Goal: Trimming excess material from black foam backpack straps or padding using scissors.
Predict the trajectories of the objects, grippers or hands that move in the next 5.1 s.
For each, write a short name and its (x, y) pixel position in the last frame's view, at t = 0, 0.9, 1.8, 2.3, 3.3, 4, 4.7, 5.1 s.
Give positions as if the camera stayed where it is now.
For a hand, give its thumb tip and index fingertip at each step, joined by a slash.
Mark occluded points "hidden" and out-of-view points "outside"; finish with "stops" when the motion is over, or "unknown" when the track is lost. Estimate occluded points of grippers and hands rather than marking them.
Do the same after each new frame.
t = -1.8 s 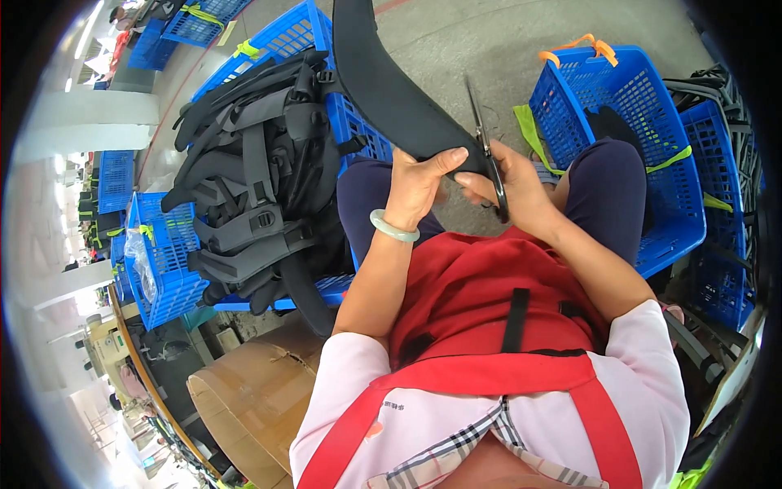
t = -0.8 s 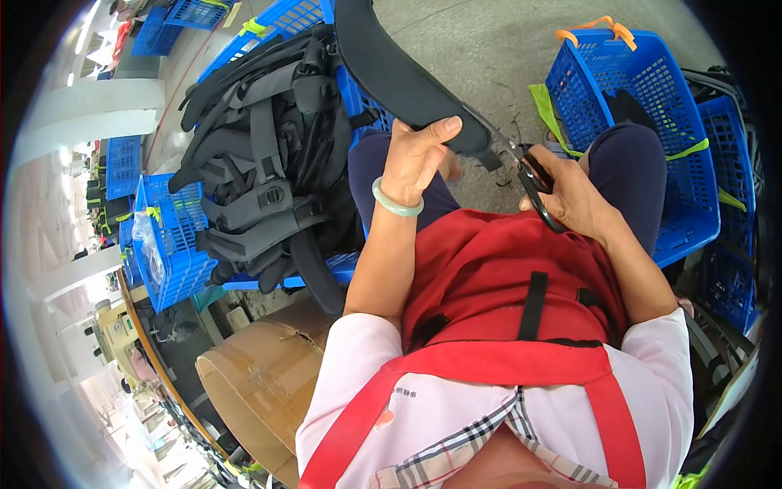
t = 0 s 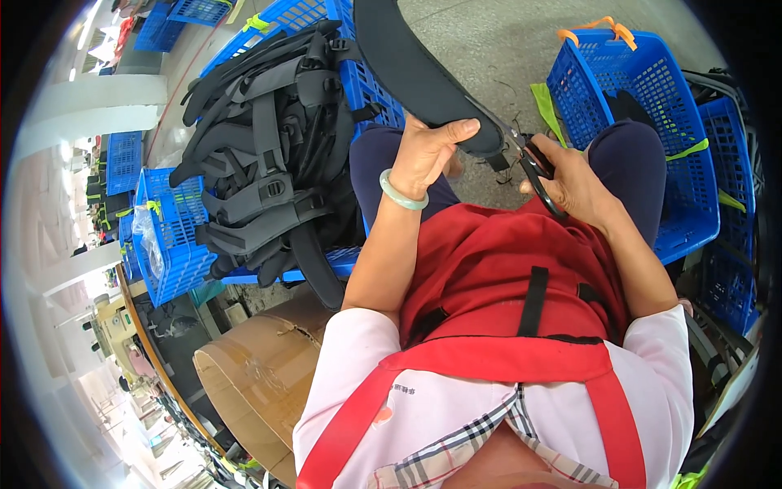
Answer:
black-handled metal scissors: (522, 148) (513, 144) (513, 136) (508, 140) (506, 135) (522, 131) (548, 124) (509, 133)
black padded backpack strap: (396, 59) (410, 67) (415, 66) (410, 69) (414, 78) (429, 80) (437, 112) (438, 104)
left hand: (474, 126)/(462, 102) (443, 102)/(441, 88) (431, 91)/(435, 79) (450, 108)/(442, 92) (449, 111)/(442, 90) (456, 110)/(455, 92) (431, 104)/(429, 90) (448, 114)/(445, 94)
right hand: (516, 191)/(539, 166) (510, 179)/(526, 159) (519, 167)/(527, 149) (511, 170)/(519, 138) (512, 164)/(522, 139) (512, 154)/(520, 137) (537, 147)/(539, 129) (515, 180)/(523, 143)

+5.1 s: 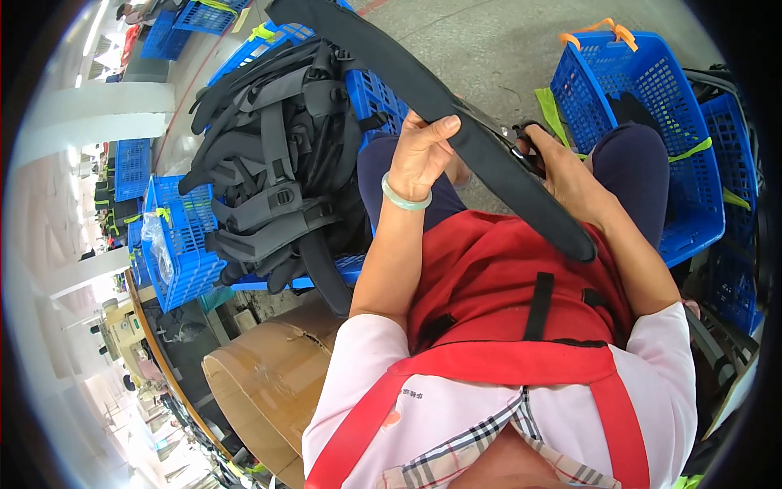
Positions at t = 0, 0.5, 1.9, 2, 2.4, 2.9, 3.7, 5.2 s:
black-handled metal scissors: (512, 139) (518, 138) (509, 135) (512, 136) (513, 136) (519, 128) (653, 161) (486, 168)
black padded backpack strap: (442, 112) (452, 119) (462, 127) (464, 127) (468, 127) (491, 156) (644, 134) hidden
left hand: (451, 123)/(447, 103) (452, 121)/(446, 105) (463, 125)/(455, 111) (464, 124)/(456, 110) (467, 124)/(460, 110) (483, 111)/(494, 108) (504, 133)/(509, 126) (406, 198)/(405, 194)
right hand: (519, 186)/(526, 149) (526, 175)/(527, 148) (515, 172)/(529, 153) (515, 173)/(528, 152) (511, 164)/(521, 149) (517, 163)/(525, 150) (640, 146)/(639, 147) (481, 166)/(476, 183)

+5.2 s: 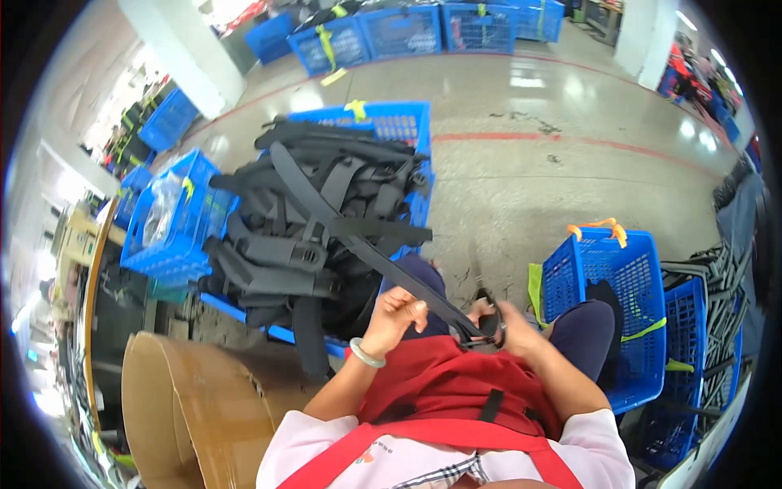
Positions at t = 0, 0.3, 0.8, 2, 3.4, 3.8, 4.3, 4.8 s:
black-handled metal scissors: (484, 308) (535, 278) (539, 272) (516, 297) (573, 268) (547, 285) (546, 308) (552, 314)
black padded backpack strap: (358, 244) (455, 188) (476, 203) (468, 241) (515, 308) (512, 315) stops
left hand: (422, 305)/(423, 302) (493, 293)/(505, 267) (497, 268)/(505, 254) (475, 237)/(475, 225) (512, 323)/(503, 318) (520, 287)/(523, 280) (514, 282)/(519, 279) (519, 291)/(522, 288)
right hand: (482, 305)/(471, 316) (510, 298)/(519, 294) (516, 282)/(522, 281) (503, 319)/(517, 306) (548, 272)/(554, 274) (529, 301)/(535, 294) (534, 339)/(560, 318) (543, 341)/(561, 318)

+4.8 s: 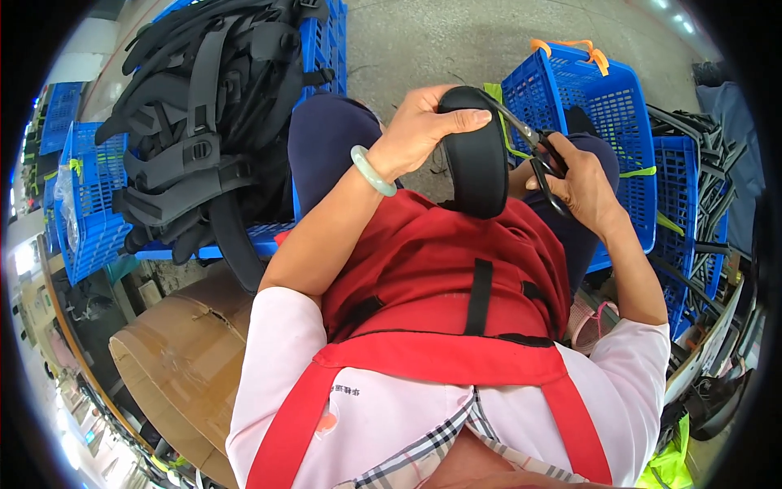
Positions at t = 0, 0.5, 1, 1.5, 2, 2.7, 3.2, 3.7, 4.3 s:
black-handled metal scissors: (535, 147) (547, 146) (555, 147) (613, 116) (559, 121) (526, 103) (484, 107) (495, 153) (488, 153)
black padded backpack strap: (477, 159) (482, 166) (484, 176) (538, 116) (389, 69) (379, 52) (365, 24) (379, 33) (383, 38)
left hand: (484, 117)/(487, 112) (497, 136)/(500, 125) (507, 156)/(507, 147) (448, 90)/(430, 64) (382, 53)/(379, 27) (401, 60)/(403, 45) (435, 92)/(430, 71) (427, 107)/(427, 82) (437, 108)/(429, 88)
right hand: (528, 184)/(547, 152) (546, 189)/(562, 151) (556, 185)/(572, 151) (578, 102)/(586, 103) (521, 130)/(517, 135) (485, 101)/(477, 98) (453, 123)/(455, 116) (485, 206)/(502, 160) (476, 197)/(493, 164)

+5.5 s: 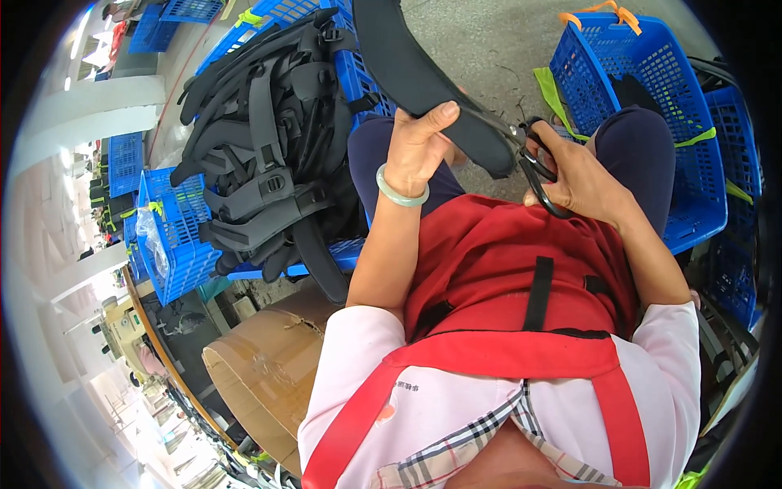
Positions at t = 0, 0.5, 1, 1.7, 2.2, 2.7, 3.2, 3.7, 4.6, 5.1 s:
black-handled metal scissors: (519, 142) (518, 139) (509, 131) (511, 129) (503, 125) (506, 122) (504, 125) (508, 127) (540, 114) (567, 128)
black padded backpack strap: (398, 64) (396, 60) (393, 60) (393, 63) (396, 63) (403, 69) (402, 67) (403, 71) (409, 73) (425, 90)
left hand: (451, 110)/(445, 89) (460, 111)/(451, 92) (446, 105)/(439, 85) (442, 102)/(442, 89) (447, 107)/(439, 85) (443, 104)/(433, 88) (449, 108)/(441, 88) (444, 106)/(436, 87) (450, 105)/(443, 86) (427, 93)/(426, 82)
right hand: (521, 201)/(540, 151) (520, 172)/(536, 147) (518, 162)/(525, 133) (518, 156)/(526, 135) (513, 157)/(522, 129) (523, 175)/(526, 129) (516, 166)/(524, 132) (532, 177)/(532, 129) (523, 144)/(527, 125) (551, 150)/(552, 131)

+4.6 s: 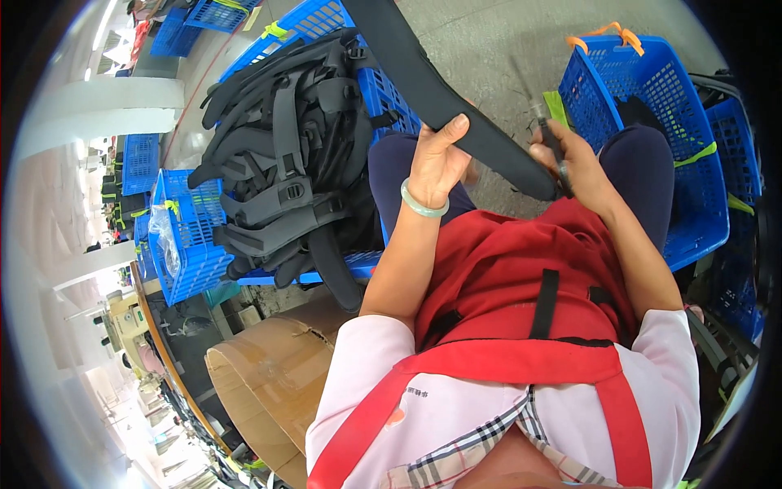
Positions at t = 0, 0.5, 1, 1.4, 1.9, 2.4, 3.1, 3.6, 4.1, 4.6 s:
black-handled metal scissors: (545, 132) (569, 144) (516, 145) (514, 145) (508, 143) (515, 143) (514, 139) (515, 138) (514, 139) (507, 139)
black padded backpack strap: (428, 92) (442, 108) (440, 110) (440, 113) (447, 117) (453, 121) (464, 126) (463, 128) (475, 137) (469, 142)
left hand: (464, 123)/(458, 105) (444, 111)/(443, 101) (452, 122)/(449, 105) (455, 124)/(446, 107) (463, 124)/(454, 108) (461, 126)/(455, 108) (471, 126)/(462, 114) (457, 117)/(453, 102) (468, 128)/(461, 113) (464, 124)/(457, 109)
right hand: (530, 160)/(534, 142) (555, 165)/(556, 148) (523, 195)/(532, 158) (521, 187)/(530, 153) (517, 186)/(528, 150) (524, 174)/(528, 153) (530, 187)/(533, 150) (526, 173)/(529, 151) (518, 171)/(525, 151) (513, 188)/(526, 148)

